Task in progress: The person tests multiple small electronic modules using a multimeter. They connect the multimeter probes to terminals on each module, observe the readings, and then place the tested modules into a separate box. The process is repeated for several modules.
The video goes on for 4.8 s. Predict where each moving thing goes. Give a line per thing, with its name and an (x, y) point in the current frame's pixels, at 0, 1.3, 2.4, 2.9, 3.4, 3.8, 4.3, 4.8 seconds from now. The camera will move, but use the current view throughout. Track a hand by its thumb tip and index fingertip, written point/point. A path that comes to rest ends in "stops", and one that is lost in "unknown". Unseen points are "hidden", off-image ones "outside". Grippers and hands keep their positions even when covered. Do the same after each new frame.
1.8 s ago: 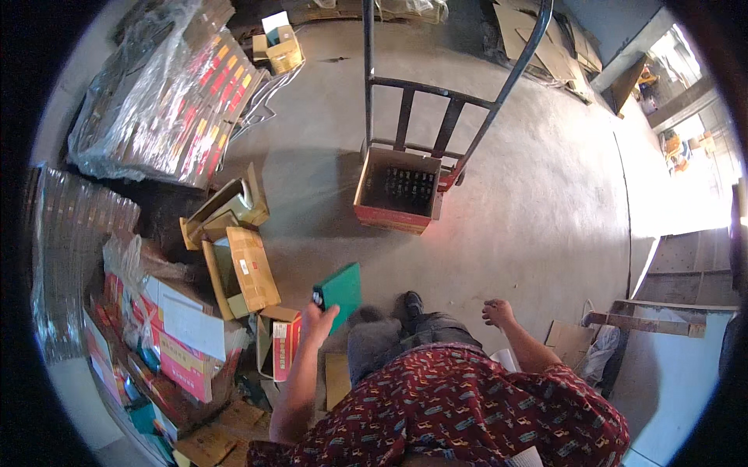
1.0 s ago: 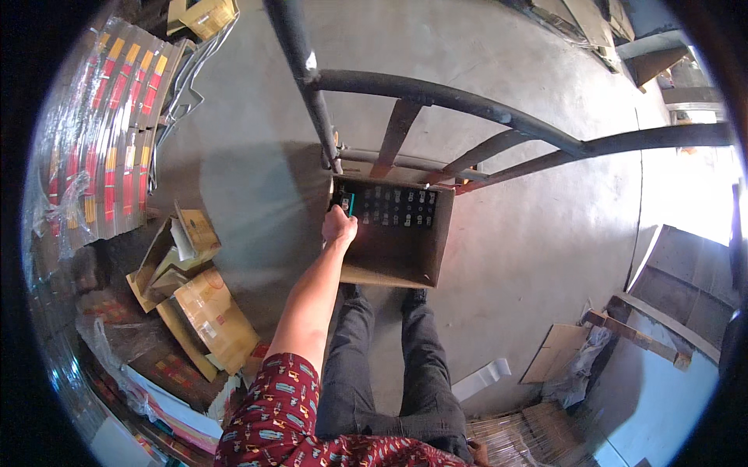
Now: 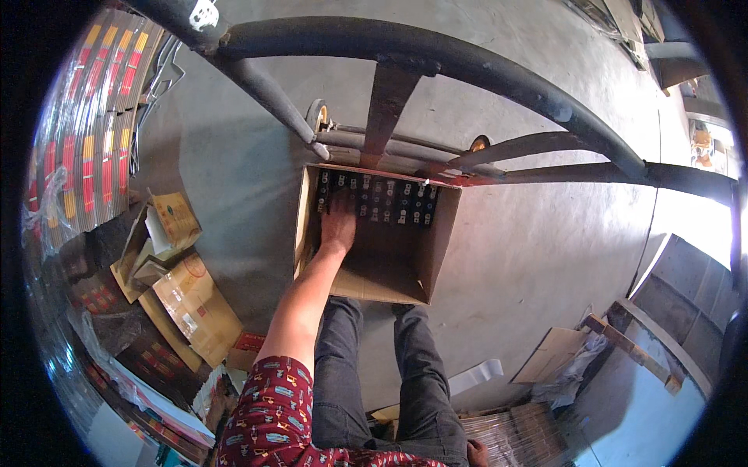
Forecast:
left hand: (348, 213)/(353, 189) (344, 348)/(343, 336) (385, 460)/(381, 456) (401, 454)/(400, 450) outside outside outside (337, 465)/(343, 458)
right hand: (466, 442)/(466, 436) (508, 377)/(506, 374) (364, 422)/(361, 410) (286, 416)/(287, 414) (271, 448)/(268, 442) outside outside/(309, 466) outside

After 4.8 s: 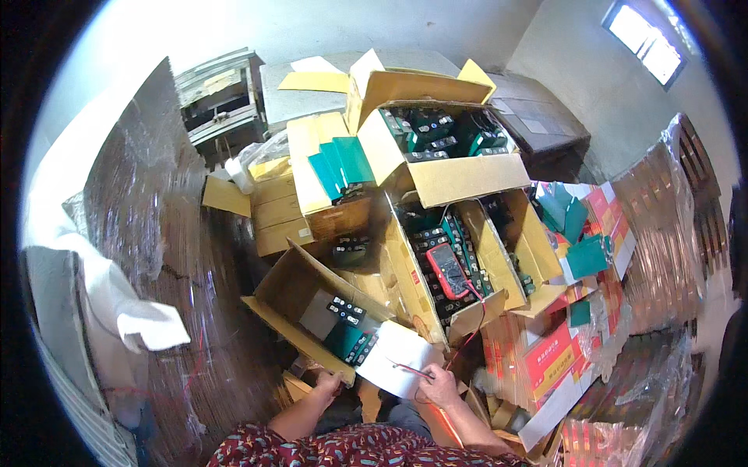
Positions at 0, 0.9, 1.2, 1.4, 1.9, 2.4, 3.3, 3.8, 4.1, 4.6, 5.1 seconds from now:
red multimeter probe: (411, 371) (496, 345) (499, 339) (492, 346) (470, 352) (462, 355) (459, 360) (454, 361) (454, 364) (448, 364) (463, 381)
black multimeter probe: (411, 368) (504, 347) (506, 342) (499, 351) (477, 353) (471, 356) (468, 360) (456, 356) (460, 352) (455, 351) (478, 383)
left hand: (344, 373)/(336, 373) (343, 376)/(336, 372) (345, 373)/(338, 374) (350, 375)/(343, 374) (351, 369)/(345, 371) (348, 376)/(341, 376) (340, 376)/(335, 377) (341, 375)/(336, 377) (337, 364)/(334, 370) (398, 372)/(393, 350) (408, 371)/(410, 366)
right hand: (422, 377)/(426, 374) (493, 349)/(496, 346) (495, 344)/(495, 343) (484, 352)/(484, 352) (463, 357)/(463, 355) (456, 362)/(457, 360) (452, 369)/(452, 368) (445, 366)/(442, 363) (444, 365)/(442, 362) (439, 368)/(435, 363) (461, 387)/(454, 379)

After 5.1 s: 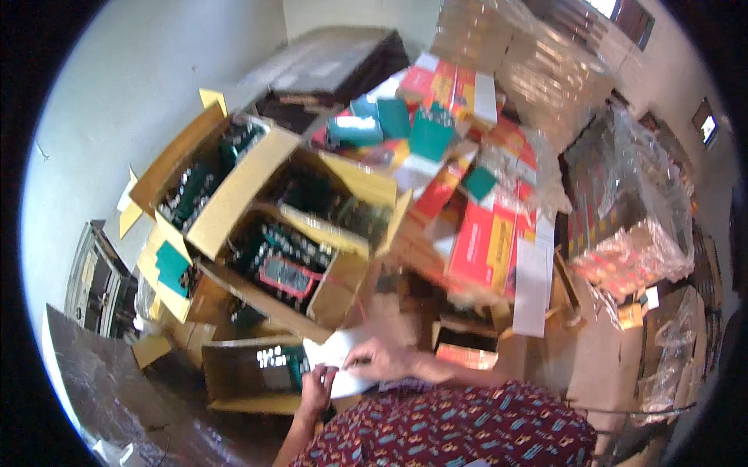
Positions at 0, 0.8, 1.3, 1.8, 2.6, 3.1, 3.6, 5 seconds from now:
green battery module: (354, 130) (354, 130) (354, 130) (354, 130) (354, 130) (346, 135) (400, 138) (422, 147)
red multimeter probe: (341, 369) (353, 367) (313, 378) (357, 312) (383, 239) (384, 255) (382, 239) (417, 188)
black multimeter probe: (355, 362) (356, 350) (371, 231) (370, 276) (373, 232) (374, 250) (373, 235) (410, 186)
left hand: (331, 374)/(332, 369) (356, 371)/(347, 360) (313, 376)/(312, 372) (361, 296)/(355, 277) (379, 227)/(377, 225) (379, 243)/(377, 242) (379, 225)/(379, 227) (422, 182)/(419, 175)
right hand: (351, 372)/(344, 367) (367, 350)/(365, 357) (374, 247)/(369, 270) (377, 305)/(383, 306) (363, 158)/(359, 131) (349, 153)/(340, 120) (409, 123)/(405, 122) (441, 168)/(448, 152)

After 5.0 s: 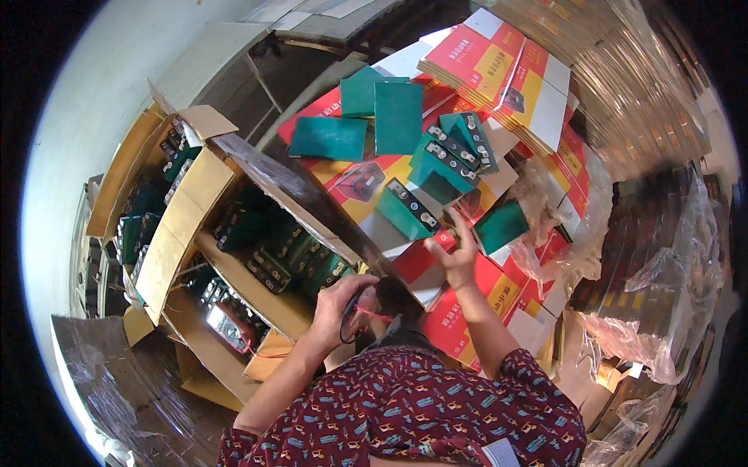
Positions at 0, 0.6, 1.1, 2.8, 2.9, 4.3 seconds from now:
red multimeter probe: (361, 309) (381, 279) (408, 238) (410, 206) stops
black multimeter probe: (352, 302) (483, 247) (466, 246) stops
left hand: (372, 299)/(374, 280) (382, 263)/(390, 241) (403, 252)/(405, 233) (408, 235)/(407, 204) (407, 236)/(407, 203) (401, 229)/(403, 207)
right hand: (432, 239)/(454, 211) (462, 235)/(466, 220) (449, 233)/(450, 222) stops

